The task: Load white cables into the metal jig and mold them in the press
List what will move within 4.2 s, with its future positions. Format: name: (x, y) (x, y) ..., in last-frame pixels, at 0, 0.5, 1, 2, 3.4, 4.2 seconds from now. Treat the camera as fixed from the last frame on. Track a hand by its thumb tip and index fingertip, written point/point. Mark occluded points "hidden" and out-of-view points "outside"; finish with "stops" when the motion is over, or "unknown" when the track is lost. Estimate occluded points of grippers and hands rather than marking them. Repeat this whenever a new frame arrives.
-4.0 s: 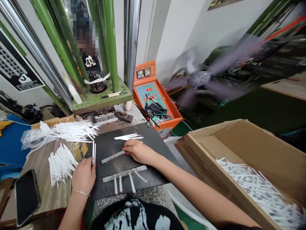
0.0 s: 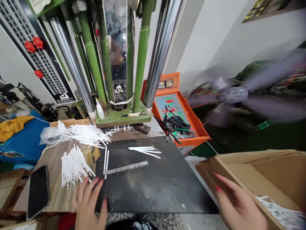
slotted metal jig bar: (127, 167) (128, 184) (130, 183) stops
set of short white cables: (106, 163) (107, 159) (123, 177) (134, 196) (136, 196) (137, 196)
left hand: (101, 196)/(102, 180) (99, 172)/(102, 171) (113, 187)/(117, 182) (124, 184)/(131, 186) (113, 192)/(121, 191) (114, 188)/(123, 187)
right hand: (212, 187)/(208, 175) (134, 181)/(126, 178) (121, 180)/(119, 184) (144, 189)/(134, 189) (146, 184)/(145, 190) (145, 183)/(143, 188)

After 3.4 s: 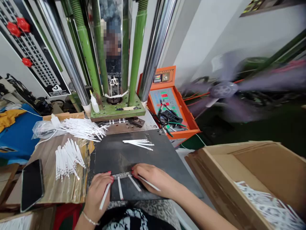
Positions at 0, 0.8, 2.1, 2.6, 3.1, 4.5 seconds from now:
slotted metal jig bar: (117, 122) (117, 122) (115, 115) (120, 127) (106, 146) (110, 145)
set of short white cables: (117, 121) (117, 121) (115, 119) (121, 140) (107, 156) (137, 141)
set of short white cables: (128, 187) (129, 187) (123, 182) stops
left hand: (106, 184)/(114, 182) (108, 180)/(116, 179) (111, 118)/(113, 118) (120, 132)/(128, 139) (115, 157)/(113, 161) (111, 160)/(119, 154)
right hand: (138, 176)/(137, 181) (137, 175)/(135, 179) (119, 106)/(117, 101) (133, 124)/(128, 120) (119, 146)/(115, 147) (185, 156)/(180, 152)

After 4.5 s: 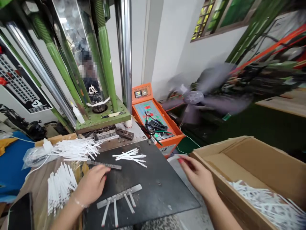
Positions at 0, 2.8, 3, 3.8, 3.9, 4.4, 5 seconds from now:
slotted metal jig bar: (105, 165) (108, 168) (108, 168) (108, 168) (108, 168) (117, 198) (111, 201)
set of short white cables: hidden hidden hidden (84, 188) (89, 187) (115, 208) (118, 211)

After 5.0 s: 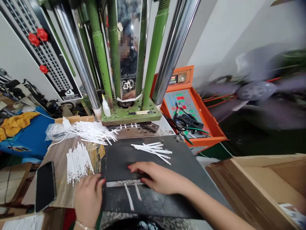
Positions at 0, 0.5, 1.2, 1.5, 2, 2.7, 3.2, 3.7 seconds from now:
slotted metal jig bar: (125, 183) (125, 183) (129, 180) (129, 180) (131, 179) (131, 179) (130, 179) (130, 182)
left hand: (103, 179)/(103, 176) (84, 188)/(81, 180) (116, 183)/(123, 183) (115, 181)/(122, 182) (114, 182)/(117, 178) stops
right hand: (139, 176)/(128, 173) (107, 170)/(102, 164) (152, 188)/(140, 183) (147, 183)/(141, 183) (148, 181)/(145, 177) (149, 180)/(145, 176) (151, 164)/(141, 159) unknown

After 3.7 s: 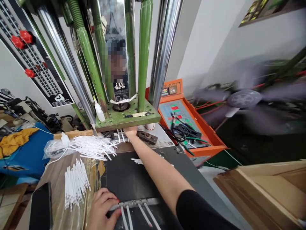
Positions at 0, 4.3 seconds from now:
slotted metal jig bar: (134, 204) (131, 130)
set of short white cables: (136, 217) (130, 136)
left hand: (118, 205)/(121, 203) (123, 128)/(126, 127)

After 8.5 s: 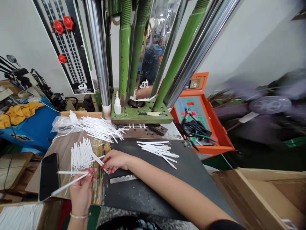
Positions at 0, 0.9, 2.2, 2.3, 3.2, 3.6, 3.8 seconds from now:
slotted metal jig bar: (128, 178) (134, 175) (134, 176) (134, 175) (132, 175) (144, 180) (145, 181)
set of short white cables: (76, 177) (132, 186) (141, 187) (141, 187) (138, 185) (147, 191) (148, 193)
left hand: (91, 173)/(88, 171) (125, 179)/(132, 181) (123, 176)/(127, 180) (123, 176)/(126, 180) (122, 178)/(125, 173) (130, 181)/(133, 177) (129, 181)/(133, 177)
right hand: (102, 167)/(101, 168) (136, 169)/(136, 172) (147, 174)/(144, 179) (146, 174)/(145, 179) (150, 177)/(143, 176) (160, 185)/(154, 181) (167, 185)/(157, 177)

